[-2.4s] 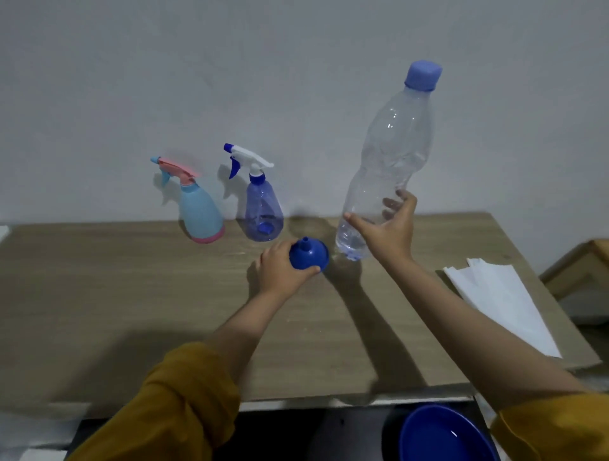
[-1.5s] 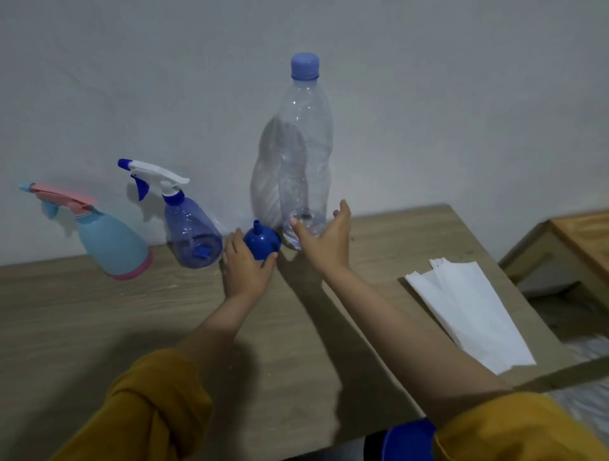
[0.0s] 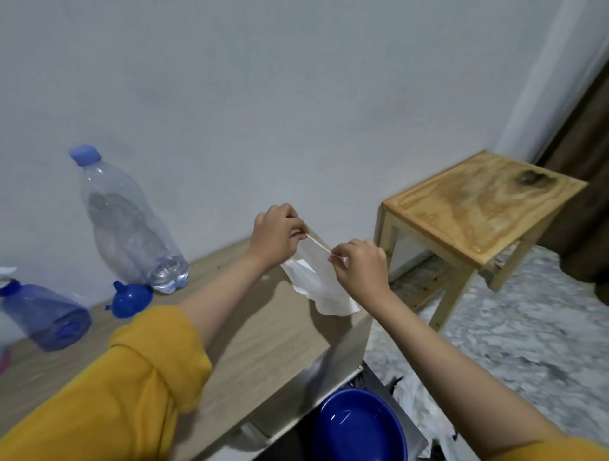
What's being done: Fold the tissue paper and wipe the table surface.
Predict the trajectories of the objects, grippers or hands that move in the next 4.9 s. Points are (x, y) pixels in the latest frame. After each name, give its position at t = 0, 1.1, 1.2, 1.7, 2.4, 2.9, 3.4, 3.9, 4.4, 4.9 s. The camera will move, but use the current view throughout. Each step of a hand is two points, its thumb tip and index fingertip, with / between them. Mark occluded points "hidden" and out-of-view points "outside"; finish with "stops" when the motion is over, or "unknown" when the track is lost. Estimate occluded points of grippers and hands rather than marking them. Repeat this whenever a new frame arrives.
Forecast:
white tissue paper: (319, 278) outside outside outside outside outside outside outside (58, 401) (161, 348)
left hand: (302, 234)/(304, 233) outside outside outside outside outside outside outside (54, 419)/(56, 368) (159, 363)/(157, 318)
right hand: (335, 257)/(335, 259) outside outside outside outside outside outside outside (62, 397)/(72, 360) (164, 345)/(169, 315)

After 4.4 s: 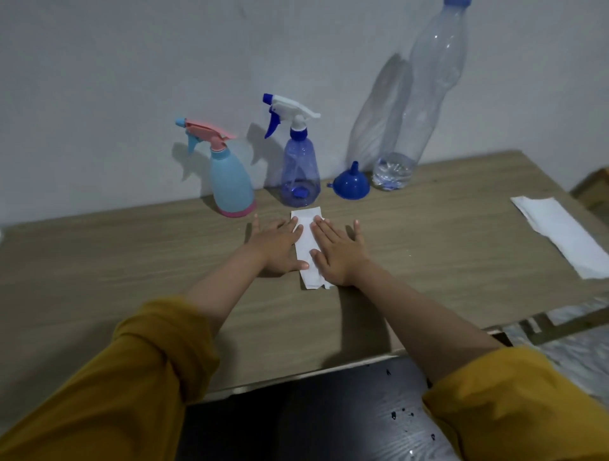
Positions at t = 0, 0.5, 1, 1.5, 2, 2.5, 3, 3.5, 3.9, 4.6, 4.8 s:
white tissue paper: (310, 248) (393, 237) (432, 236) (466, 259) (431, 300) (336, 322) (237, 337) (165, 346) (154, 322) (226, 271) (272, 261)
left hand: (311, 261)/(304, 221) (395, 249)/(387, 209) (436, 249)/(425, 210) (472, 278)/(458, 232) (436, 328)/(422, 268) (334, 354)/(330, 287) (231, 372)/(237, 304) (157, 378)/(165, 309) (144, 345)/(145, 285) (230, 290)/(216, 245) (275, 279)/(260, 236)
right hand: (312, 247)/(314, 220) (400, 235)/(396, 210) (443, 235)/(435, 210) (481, 264)/(472, 234) (435, 311)/(438, 273) (336, 330)/(347, 292) (226, 354)/(249, 303) (148, 362)/(175, 308) (149, 325)/(153, 289) (229, 272)/(227, 245) (277, 261)/(269, 236)

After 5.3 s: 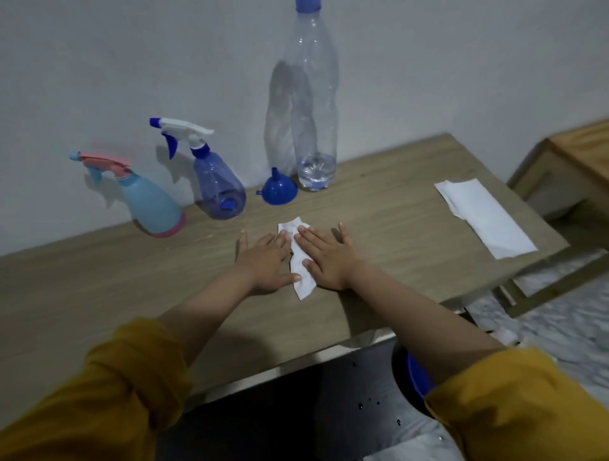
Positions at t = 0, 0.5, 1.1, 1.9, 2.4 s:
white tissue paper: (300, 257) (377, 267) (388, 315) (581, 344) outside
left hand: (301, 272)/(291, 231) (378, 289)/(366, 243) (383, 325)/(378, 299) (568, 327)/(566, 316) outside
right hand: (305, 257)/(298, 231) (385, 270)/(381, 242) (400, 319)/(387, 292) (571, 322)/(567, 318) outside

